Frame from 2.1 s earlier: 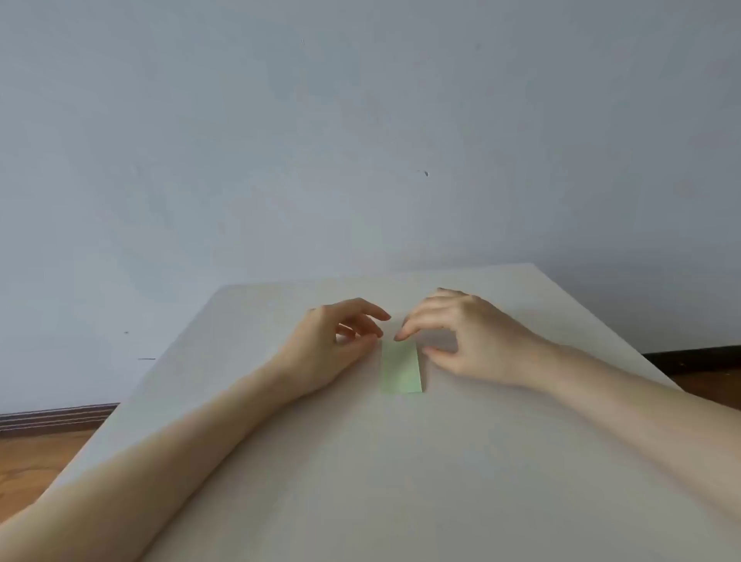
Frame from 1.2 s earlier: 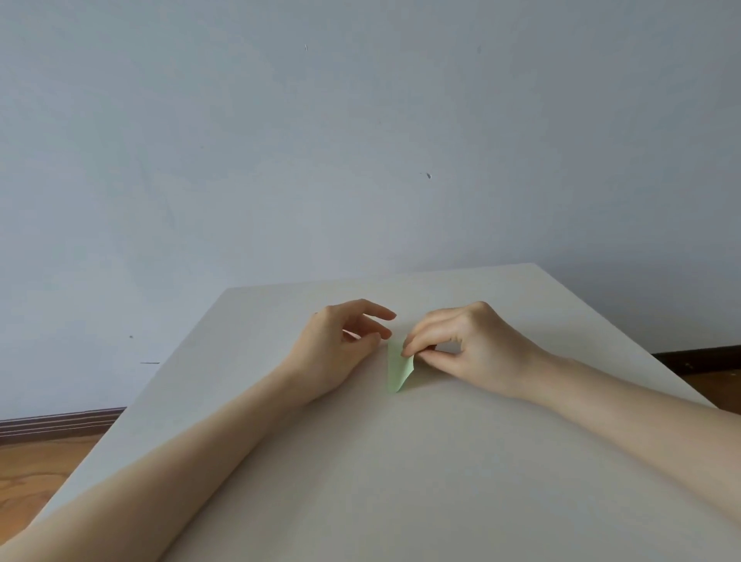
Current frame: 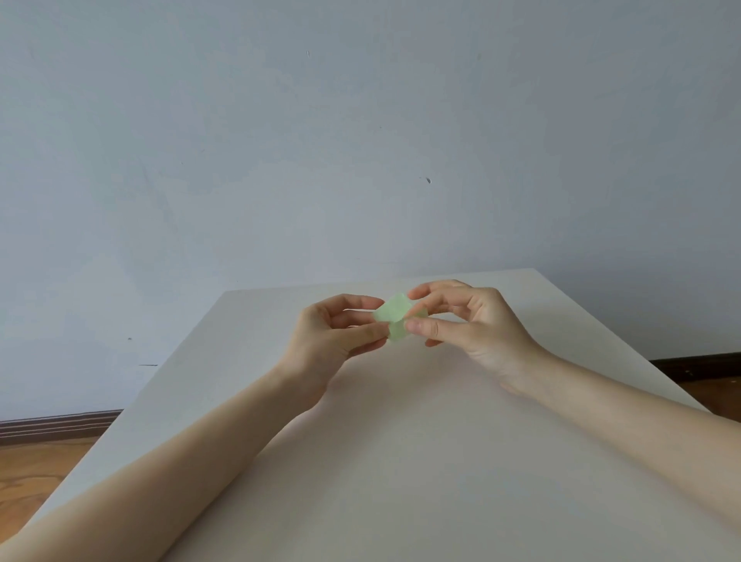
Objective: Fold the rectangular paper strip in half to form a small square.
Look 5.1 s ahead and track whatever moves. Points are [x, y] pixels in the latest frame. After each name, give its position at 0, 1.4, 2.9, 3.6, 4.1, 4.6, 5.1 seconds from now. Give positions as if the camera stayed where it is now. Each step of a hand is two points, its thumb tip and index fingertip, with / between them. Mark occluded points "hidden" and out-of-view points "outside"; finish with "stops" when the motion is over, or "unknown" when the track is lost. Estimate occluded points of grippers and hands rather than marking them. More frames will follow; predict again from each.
light green paper strip: [396, 313] [415, 318] [404, 315] [405, 316] [409, 318] stops
left hand: [386, 329]/[384, 310] [400, 323]/[399, 325] [390, 310]/[392, 314] [392, 314]/[395, 315] [394, 317]/[400, 313] stops
right hand: [405, 328]/[410, 324] [408, 312]/[411, 304] stops

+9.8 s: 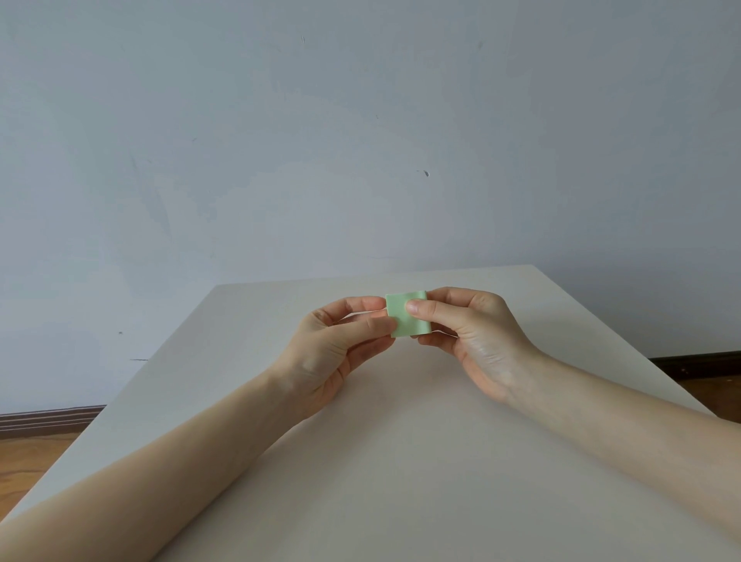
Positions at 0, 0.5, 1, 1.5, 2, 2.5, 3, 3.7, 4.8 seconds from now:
left hand: [393, 321]/[386, 307] [394, 324]/[394, 301] [394, 326]/[394, 304] [395, 325]/[400, 303] [396, 329]/[402, 305] [376, 306]/[384, 303] [394, 331]/[392, 308] stops

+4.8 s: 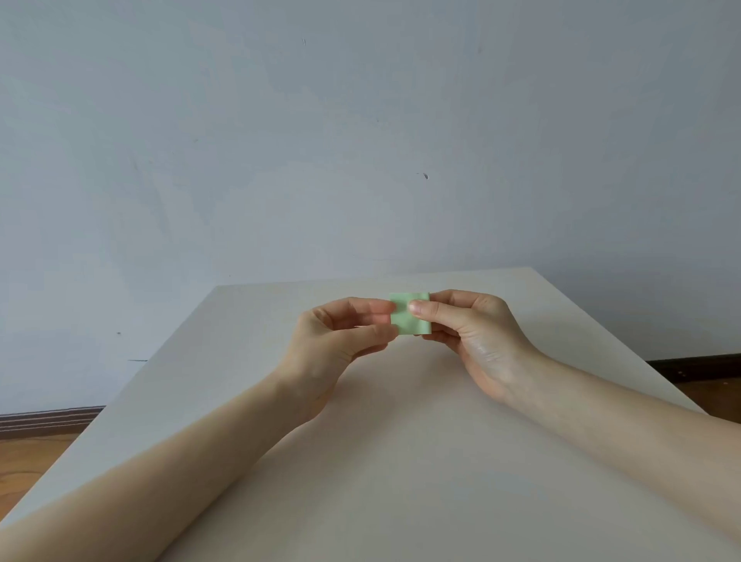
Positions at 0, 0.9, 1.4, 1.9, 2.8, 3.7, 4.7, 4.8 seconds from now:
light green paper strip: [409, 314] [409, 314] [406, 313] [402, 307] [401, 308] [389, 305] [395, 307] [398, 307]
left hand: [394, 335]/[396, 313] [393, 332]/[405, 302] [390, 328]/[400, 299] [387, 323]/[397, 295] [388, 328]/[395, 300] [376, 319]/[381, 292] [379, 315]/[389, 305] [380, 311]/[388, 306]
right hand: [409, 309]/[407, 309] [412, 301]/[410, 307] [415, 296]/[410, 313] [409, 297]/[399, 315] [406, 303]/[413, 303] [404, 309]/[407, 329] [415, 302]/[404, 301] [417, 298]/[406, 300]

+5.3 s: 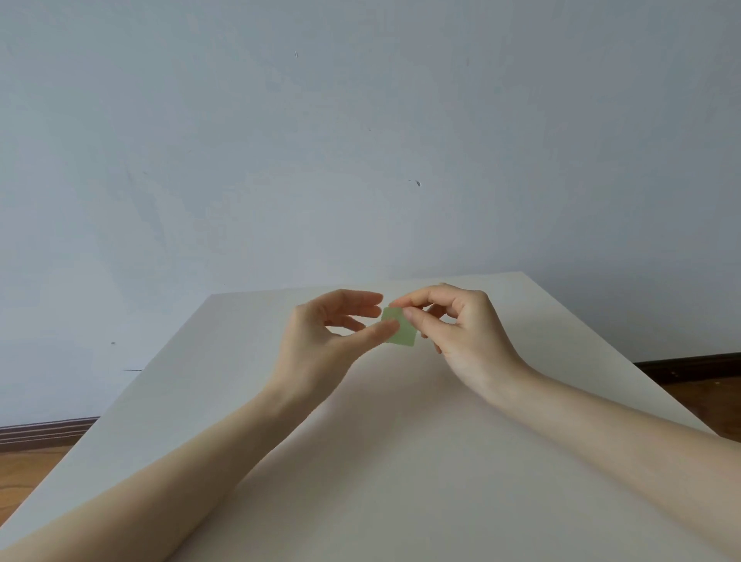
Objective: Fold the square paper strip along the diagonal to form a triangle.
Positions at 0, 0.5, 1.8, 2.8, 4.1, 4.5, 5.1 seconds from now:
left hand: [393, 320]/[384, 299] [385, 319]/[383, 322] [376, 312]/[377, 316] [378, 319]/[381, 321] [360, 323]/[366, 321] [369, 315]/[385, 318] [378, 317]/[379, 326]
right hand: [404, 308]/[388, 309] [399, 312]/[398, 321] [403, 309]/[398, 317] [395, 313]/[395, 319] [403, 306]/[400, 314] [406, 301]/[403, 306] [403, 304]/[395, 301]

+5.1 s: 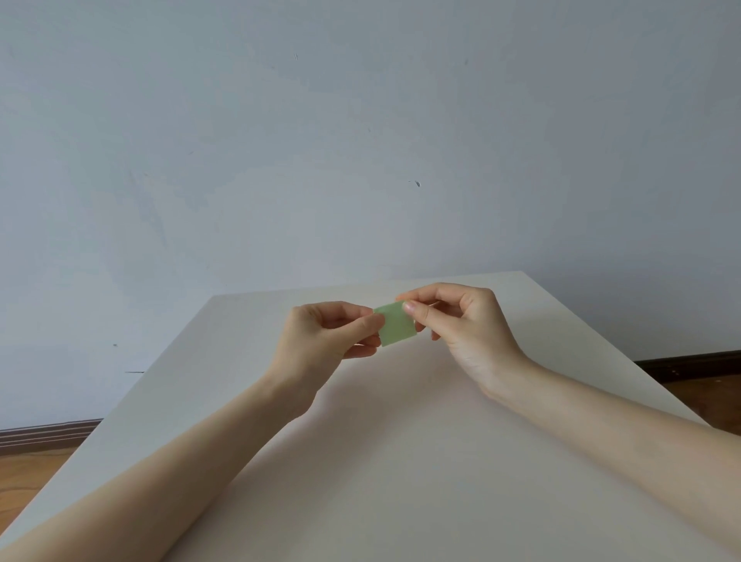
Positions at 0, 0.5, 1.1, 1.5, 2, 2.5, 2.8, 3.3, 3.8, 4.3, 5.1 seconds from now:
light green paper strip: [395, 323] [384, 318] [382, 330] [387, 317] [381, 317] [369, 312] [372, 317] [371, 312] [375, 315] [379, 323] [374, 312]
left hand: [379, 317]/[380, 326] [370, 307]/[365, 326] [376, 307]/[373, 326] [373, 326]/[376, 319] [361, 320]/[365, 318] [347, 297]/[358, 305] [354, 303]/[358, 304] [358, 318]/[353, 294] [362, 323]/[370, 296] [374, 332]/[384, 306] [368, 323]/[376, 299]
right hand: [404, 303]/[396, 301] [388, 342]/[374, 296] [394, 317]/[381, 309] [407, 299]/[392, 309] [401, 308]/[385, 302] [385, 326]/[373, 318] [383, 333]/[374, 325] [388, 330]/[379, 327] [394, 315]/[386, 319] [398, 309]/[390, 313] [403, 307]/[393, 302]

